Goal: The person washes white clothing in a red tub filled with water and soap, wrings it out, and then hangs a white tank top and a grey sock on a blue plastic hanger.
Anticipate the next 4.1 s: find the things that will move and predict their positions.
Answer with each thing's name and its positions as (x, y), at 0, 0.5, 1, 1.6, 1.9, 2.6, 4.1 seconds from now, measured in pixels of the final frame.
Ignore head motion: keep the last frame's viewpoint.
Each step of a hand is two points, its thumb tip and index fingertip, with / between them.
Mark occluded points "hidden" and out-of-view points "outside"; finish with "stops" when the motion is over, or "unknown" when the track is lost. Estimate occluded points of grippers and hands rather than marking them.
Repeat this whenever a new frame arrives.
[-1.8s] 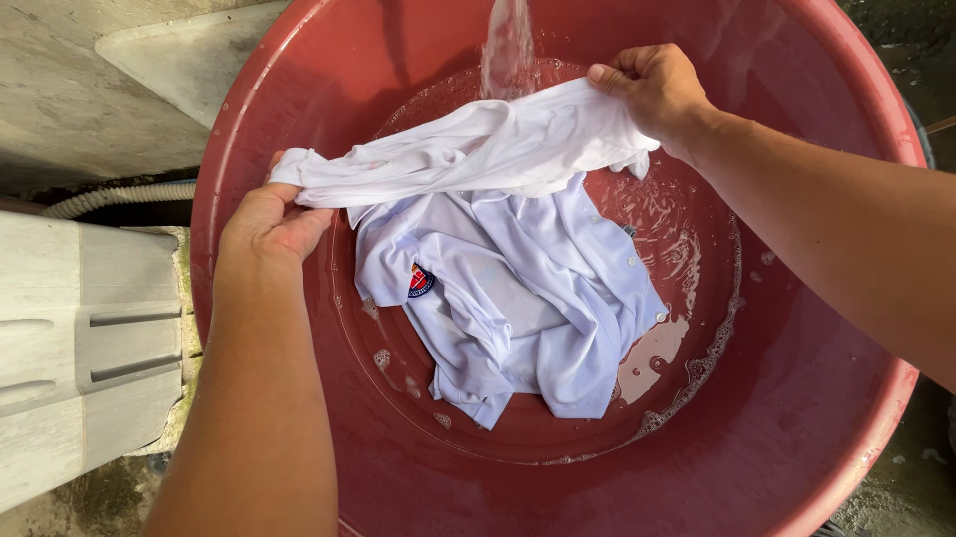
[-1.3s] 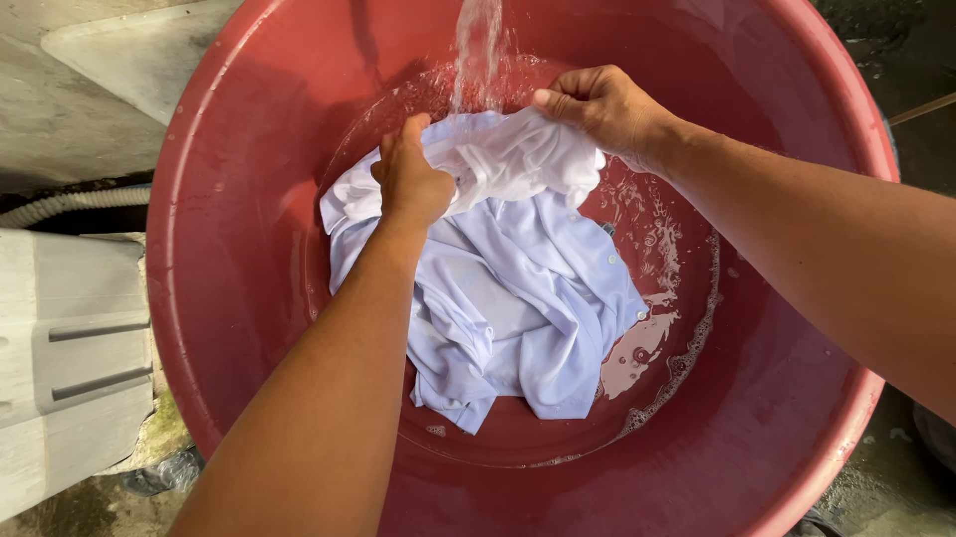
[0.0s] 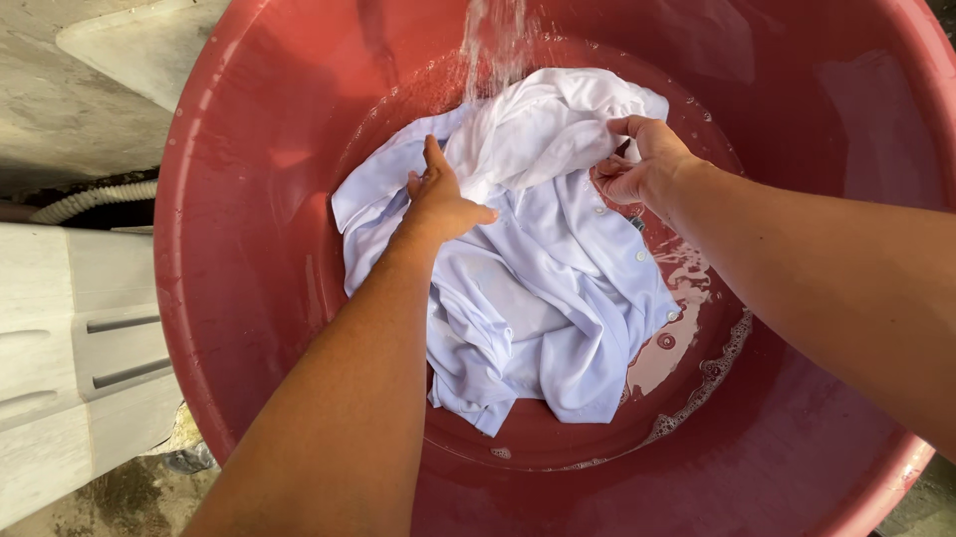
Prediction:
white tank top: (545, 127) (530, 119) (501, 178) (550, 109) (536, 108) (488, 108) (556, 95)
left hand: (494, 212)/(427, 138) (386, 157)/(401, 151) (409, 195)/(396, 166) (463, 141)/(456, 114) (507, 154)/(517, 66) (447, 51)/(459, 48) (489, 58)/(475, 64)
right hand: (610, 127)/(611, 152) (687, 68)/(675, 71) (612, 139)/(624, 138) (653, 58)/(632, 81) (597, 89)/(582, 121) (529, 26)/(511, 65) (617, 78)/(639, 51)

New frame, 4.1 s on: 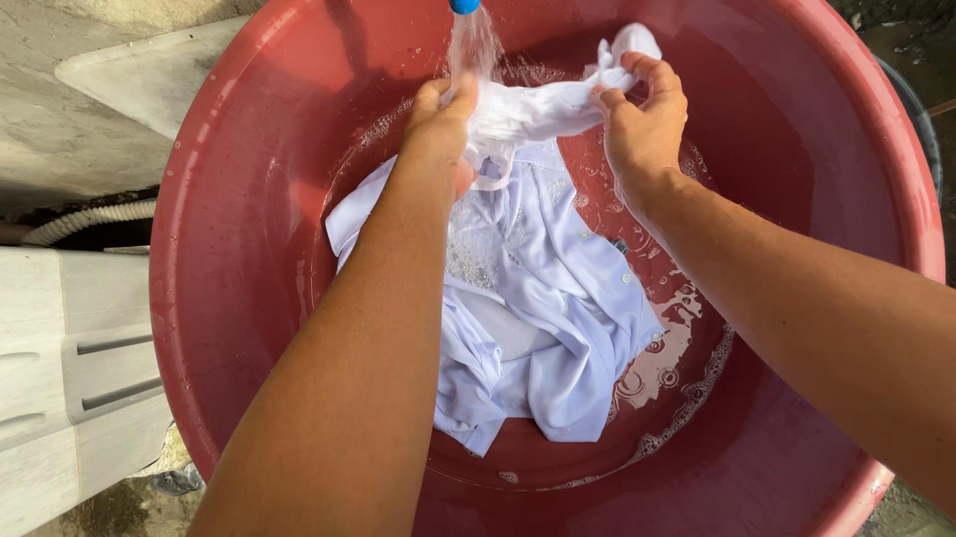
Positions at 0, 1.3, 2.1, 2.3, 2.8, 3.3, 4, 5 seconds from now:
white tank top: (538, 110) (509, 192) (505, 200) stops
grey sock: (620, 246) (638, 246) (623, 363) (620, 347) (574, 396) (560, 382) (573, 259) (517, 180)
pale lavender shirt with a badge: (515, 298) (515, 298) (462, 306) (454, 306) (425, 305) (433, 297) (467, 281) (467, 281)
left hand: (474, 75)/(461, 81) (464, 247)/(431, 224) (512, 312)/(524, 312) (441, 291)/(451, 280) (507, 341)/(523, 314) (489, 360)/(499, 344) (541, 264)/(531, 248) (498, 205)/(495, 199)
right hand: (598, 93)/(619, 67) (658, 245)/(667, 234) (598, 350)/(588, 353) (643, 334)/(642, 320) (579, 445)/(532, 399) (579, 371)/(577, 356) (602, 215)/(585, 220) (557, 152)/(562, 163)

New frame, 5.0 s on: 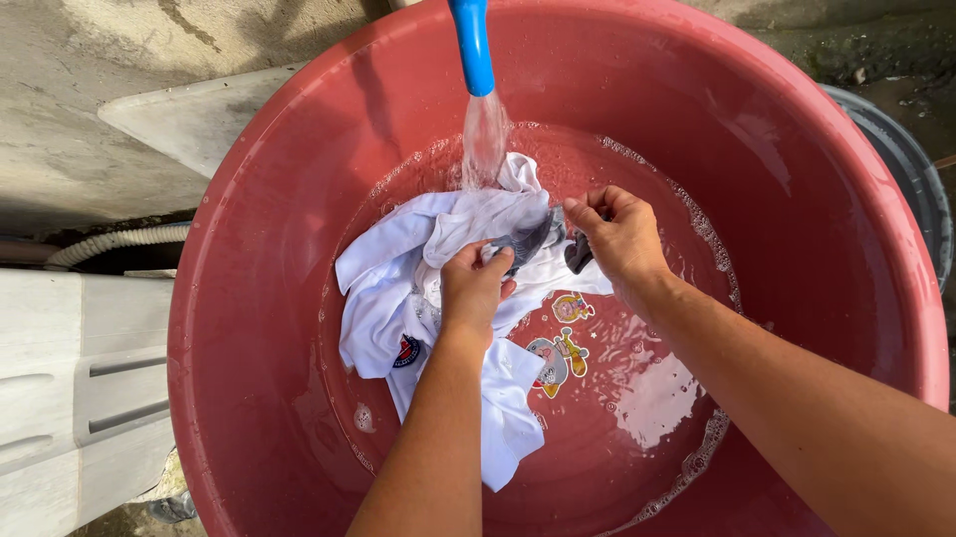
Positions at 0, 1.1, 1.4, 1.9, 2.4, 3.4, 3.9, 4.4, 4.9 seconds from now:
white tank top: (523, 261) (523, 261) (523, 261) (517, 274) (532, 260) (506, 243) (516, 257) (497, 217) (495, 197)
grey sock: (530, 239) (505, 227) (503, 232) (507, 216) (500, 166) (487, 178) (510, 188) (490, 147) (478, 145)
left hand: (510, 252)/(506, 244) (470, 243)/(445, 252) (464, 245)/(433, 252) (514, 222)/(506, 202) (488, 116)/(485, 112) (452, 140)/(436, 149) (449, 161)/(458, 154) (448, 112)/(473, 118) (435, 131)/(456, 148)
right hand: (569, 202)/(574, 213) (583, 228)/(576, 222) (570, 216)/(561, 206) (504, 285)/(496, 152) (486, 238)/(502, 122) (496, 195)/(512, 147) (542, 168)/(514, 180) (528, 131)/(481, 156) (499, 102)/(498, 114)

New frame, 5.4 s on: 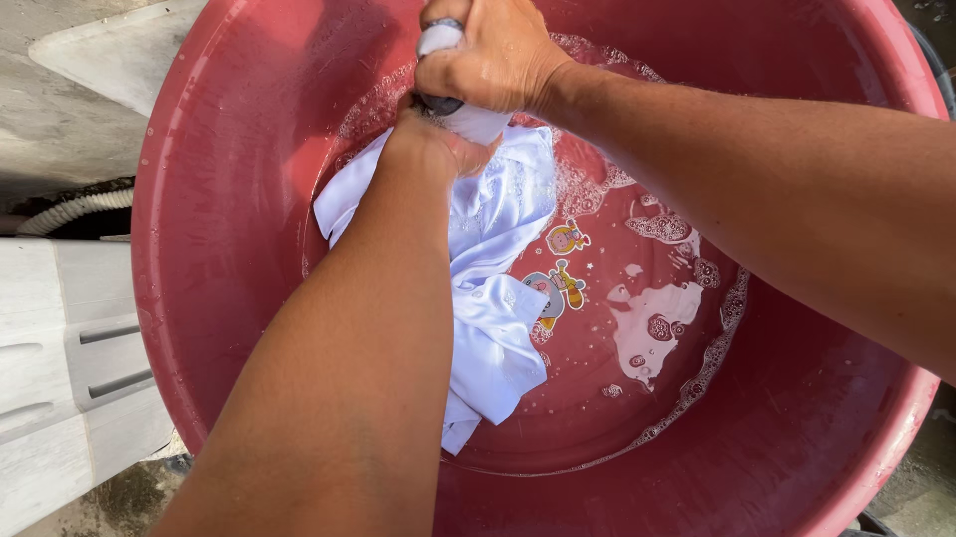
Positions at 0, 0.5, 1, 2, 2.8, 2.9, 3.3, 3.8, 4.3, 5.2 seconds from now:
white tank top: (466, 107) (468, 123) (455, 123) (467, 112) (469, 90) (465, 95) (471, 108) (461, 100) (447, 98) (498, 101)
grey sock: (441, 101) (453, 97) (444, 107) (447, 125) (485, 121) (481, 129) (495, 162) (495, 146) (436, 143) (435, 68)
left hand: (419, 67)/(465, 70) (411, 71)/(467, 74) (495, 50)/(518, 62) (453, 29)/(453, 41) (417, 47)/(439, 83) (428, 49)/(446, 82) (412, 63)/(418, 75) (408, 113)/(439, 108) (393, 87)/(437, 74) (469, 56)/(467, 37)
right hand: (431, 79)/(429, 46) (442, 67)/(445, 61) (444, 119)/(452, 95) (446, 196)/(433, 144) (464, 132)/(499, 73) (479, 153)/(491, 84) (476, 103)/(499, 35) (480, 44)/(479, 50) (432, 71)/(436, 43) (513, 56)/(475, 73)

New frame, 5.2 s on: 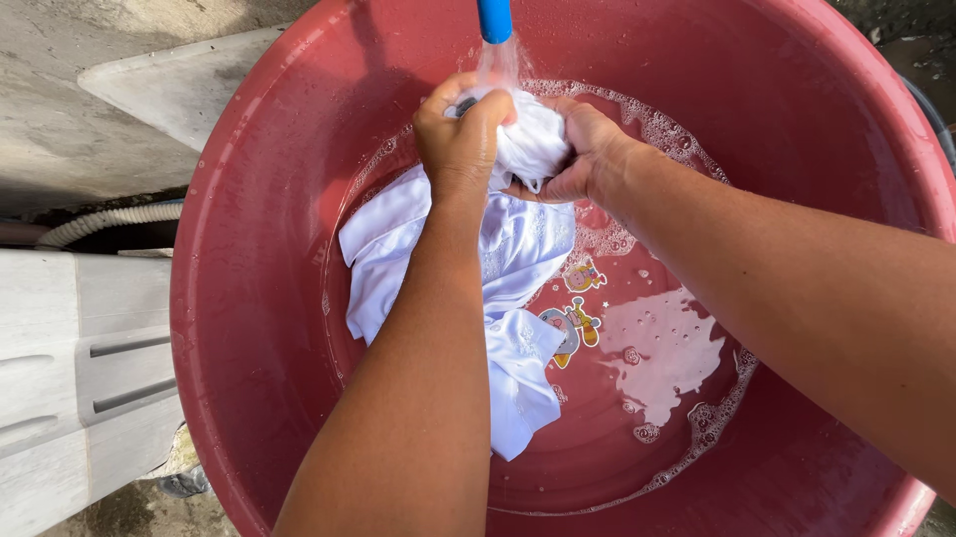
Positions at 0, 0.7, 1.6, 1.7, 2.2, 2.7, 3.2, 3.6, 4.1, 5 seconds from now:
white tank top: (526, 140) (495, 143) (507, 143) (485, 137) (490, 142) (532, 108) (529, 80) (496, 86) (512, 89) (485, 100)
left hand: (502, 98)/(500, 80) (472, 115)/(505, 113) (459, 97)/(464, 90) (430, 103)/(444, 108) (471, 113)/(505, 118) (499, 48)/(491, 67) (485, 24)/(473, 22) (499, 41)/(507, 48) (487, 52)/(508, 57) (414, 79)/(437, 76)
right hand: (541, 98)/(502, 111) (471, 116)/(484, 91) (526, 98)/(493, 116) (515, 75)/(495, 100) (486, 112)/(503, 93) (562, 73)/(540, 114) (564, 37)/(540, 68) (494, 53)/(496, 43) (509, 35)/(502, 34) unknown

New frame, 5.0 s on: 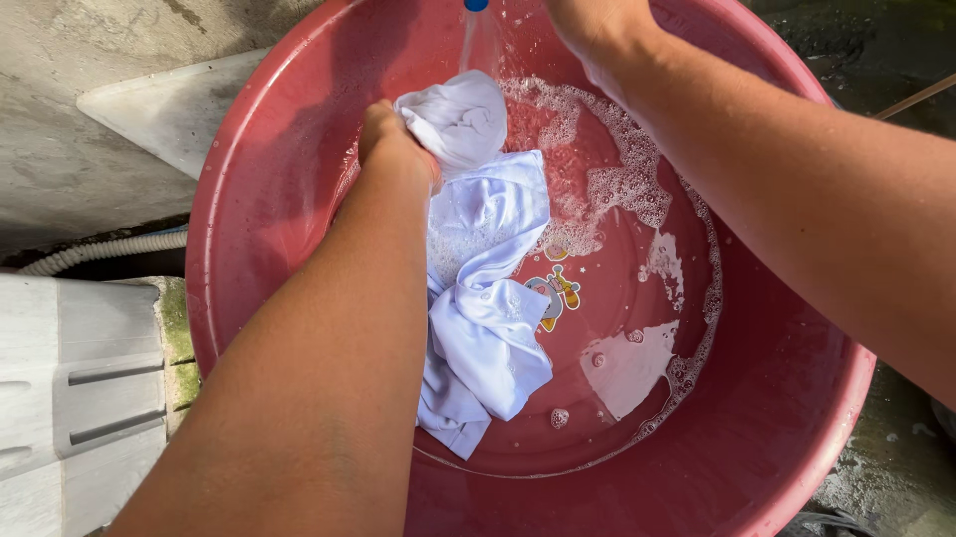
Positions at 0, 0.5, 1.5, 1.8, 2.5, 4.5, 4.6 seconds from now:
white tank top: (454, 119) (446, 198) (413, 321) (332, 315) (27, 479) outside outside
left hand: (388, 102)/(409, 99) (386, 200)/(412, 181) (377, 302)/(399, 272) (190, 311)/(299, 255) outside outside outside

